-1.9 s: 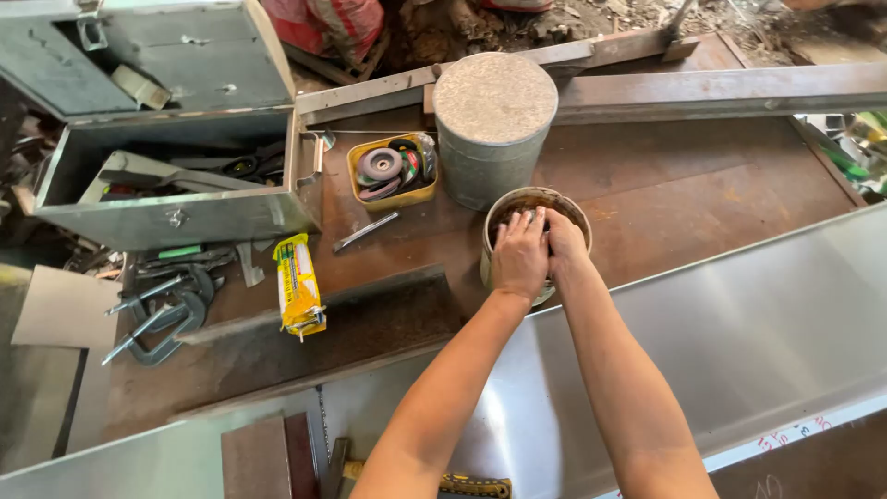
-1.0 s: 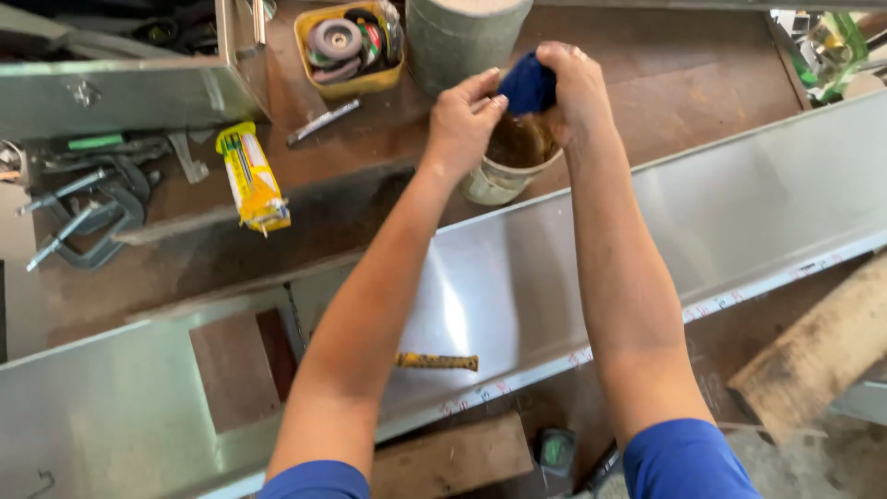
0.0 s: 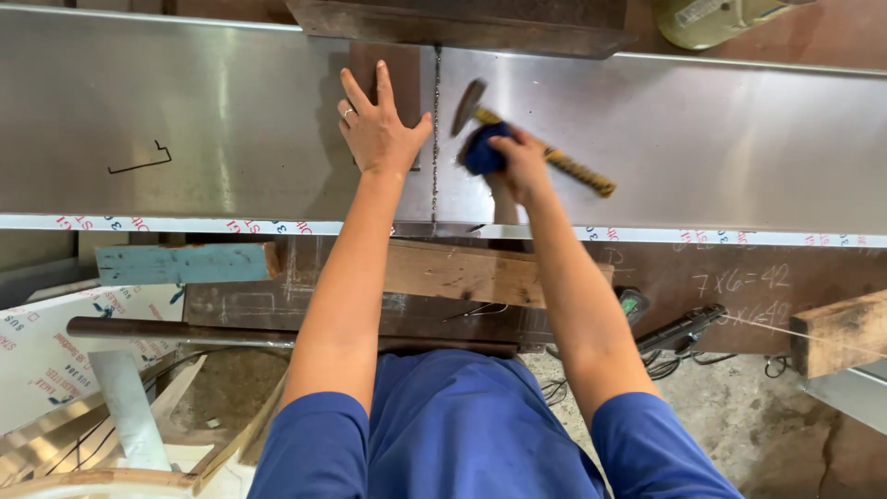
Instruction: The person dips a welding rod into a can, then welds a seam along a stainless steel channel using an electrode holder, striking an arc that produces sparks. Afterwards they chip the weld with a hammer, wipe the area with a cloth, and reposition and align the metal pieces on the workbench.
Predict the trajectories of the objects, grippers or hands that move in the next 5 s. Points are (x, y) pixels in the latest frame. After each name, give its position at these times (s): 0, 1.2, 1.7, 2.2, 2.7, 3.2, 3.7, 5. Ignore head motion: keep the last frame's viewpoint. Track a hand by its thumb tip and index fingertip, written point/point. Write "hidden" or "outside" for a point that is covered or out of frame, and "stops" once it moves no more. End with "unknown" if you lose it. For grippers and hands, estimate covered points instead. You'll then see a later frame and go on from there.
blue cloth: (484, 148) (434, 71) (436, 106) (422, 200) (432, 59) (432, 84) (447, 103) (444, 54)
yellow-handled hammer: (538, 148) (562, 113) stops
left hand: (423, 118)/(378, 61) (415, 98)/(369, 44) stops
right hand: (496, 138)/(497, 125) (438, 82)/(430, 62) (430, 112)/(424, 96) (433, 213)/(417, 199) (434, 98)/(429, 64) (429, 108)/(433, 75) (466, 35)/(492, 15) (438, 81)/(442, 49)

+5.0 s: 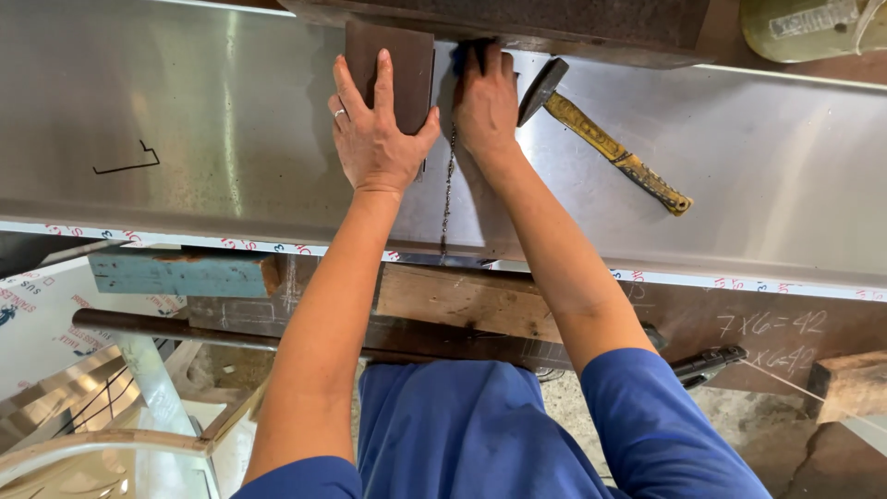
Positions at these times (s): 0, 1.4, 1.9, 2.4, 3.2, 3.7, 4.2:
blue cloth: (471, 58) (470, 214) (460, 214) (458, 153) (537, 239) stops
yellow-handled hammer: (600, 139) (600, 139) (600, 139) (600, 139) (543, 140) (523, 125) (525, 124)
left hand: (432, 114)/(383, 49) (431, 116)/(383, 53) (430, 115)/(379, 53) (435, 117)/(384, 52) (435, 92)/(377, 43) stops
right hand: (461, 89)/(470, 52) (437, 143)/(454, 73) (463, 246)/(441, 200) (455, 166)/(451, 132) (548, 153)/(564, 145) (522, 134)/(535, 137) (524, 128)/(539, 129)

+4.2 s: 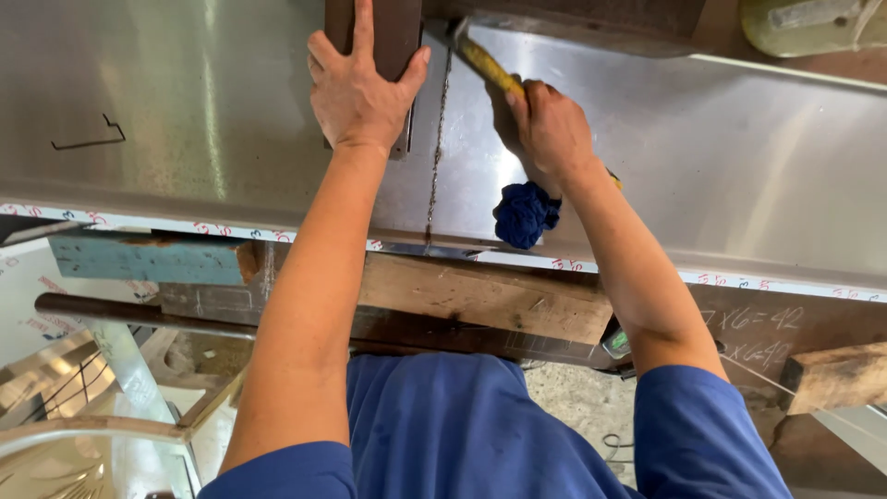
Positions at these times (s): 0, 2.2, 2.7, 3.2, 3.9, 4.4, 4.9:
yellow-handled hammer: (516, 91) (572, 129) stops
black electrode holder with welding rod: hidden (741, 381) (660, 268) (642, 227) (630, 242) stops
brown rectangular steel plate: (371, 33) hidden hidden hidden (410, 136) stops
right hand: (513, 97)/(529, 99) (761, 412)/(744, 345) (669, 351)/(650, 262) (645, 274)/(641, 220) (653, 256)/(639, 233) stops

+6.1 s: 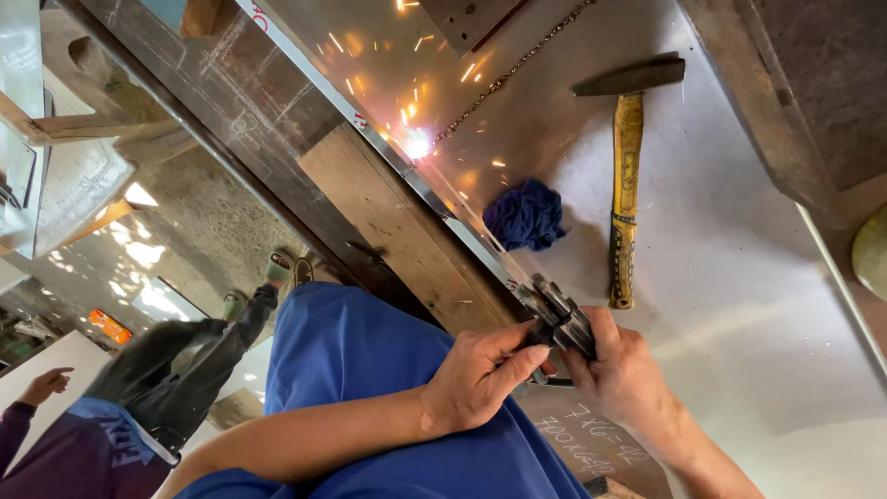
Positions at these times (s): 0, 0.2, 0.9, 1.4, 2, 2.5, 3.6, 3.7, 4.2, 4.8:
black electrode holder with welding rod: (560, 319) (561, 320) (564, 319) (566, 325) (558, 332) stops
left hand: (542, 353)/(560, 337) (540, 354)/(556, 333) (543, 353)/(559, 333) (543, 359)/(560, 338) (536, 358)/(537, 360) (532, 355)/(534, 359) (530, 359)/(537, 350) (535, 363)/(536, 370) (535, 357)/(537, 361) (534, 355)/(539, 358)

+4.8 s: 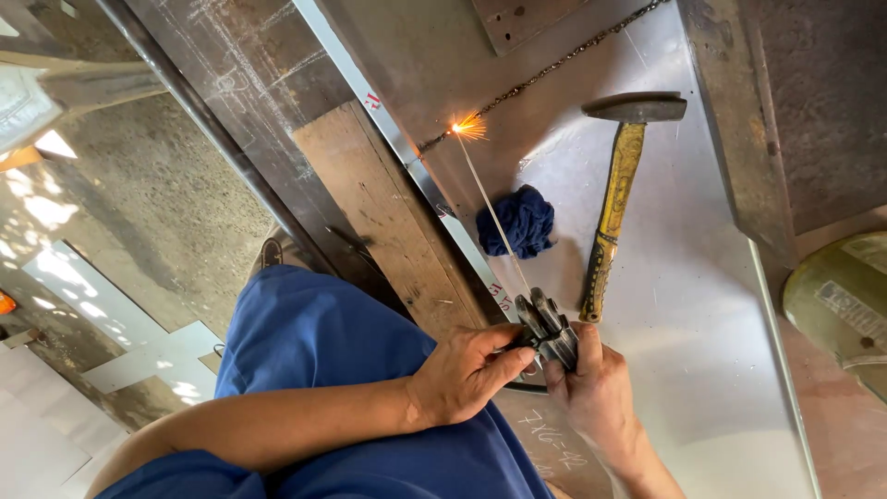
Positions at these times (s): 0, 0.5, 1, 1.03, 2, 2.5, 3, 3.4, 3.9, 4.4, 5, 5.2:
black electrode holder with welding rod: (549, 333) (551, 334) (554, 338) (553, 336) (569, 336) (538, 328) (413, 248) (398, 198) (411, 196) stops
brown rectangular steel plate: (521, 19) (521, 19) (521, 19) (521, 19) hidden hidden hidden outside outside outside stops
right hand: (557, 353)/(570, 325) (558, 355)/(571, 330) (554, 356)/(569, 329) (556, 357)/(571, 329) (564, 351)/(583, 331) (517, 351)/(542, 344) (386, 257)/(404, 265) (372, 203)/(392, 212) (384, 203)/(408, 207) stops

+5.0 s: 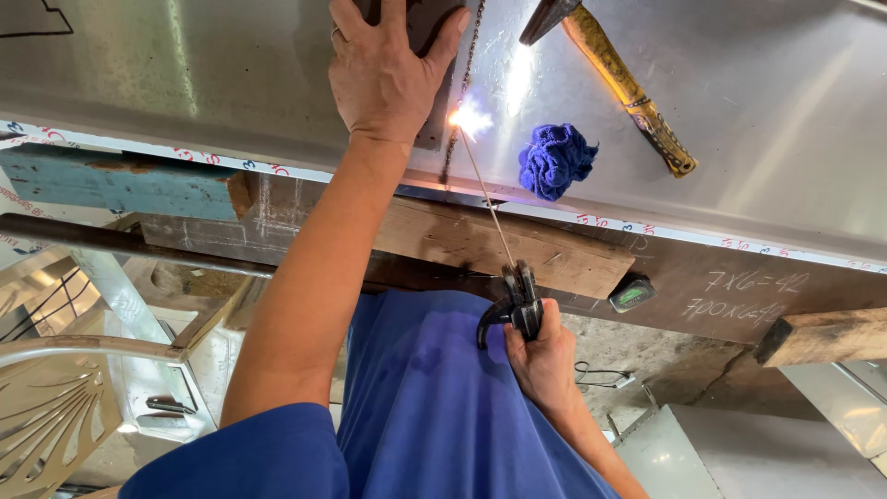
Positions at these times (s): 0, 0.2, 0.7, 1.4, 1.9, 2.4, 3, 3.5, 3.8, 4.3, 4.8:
right hand: (512, 322)/(529, 310) (513, 323)/(531, 314) (506, 319)/(524, 311) (504, 318)/(520, 306) (500, 315)/(517, 304) (503, 315)/(522, 307) (505, 313)/(523, 299) (505, 312)/(523, 304) (504, 310)/(522, 302) (503, 307)/(521, 301) (500, 308)/(515, 294)

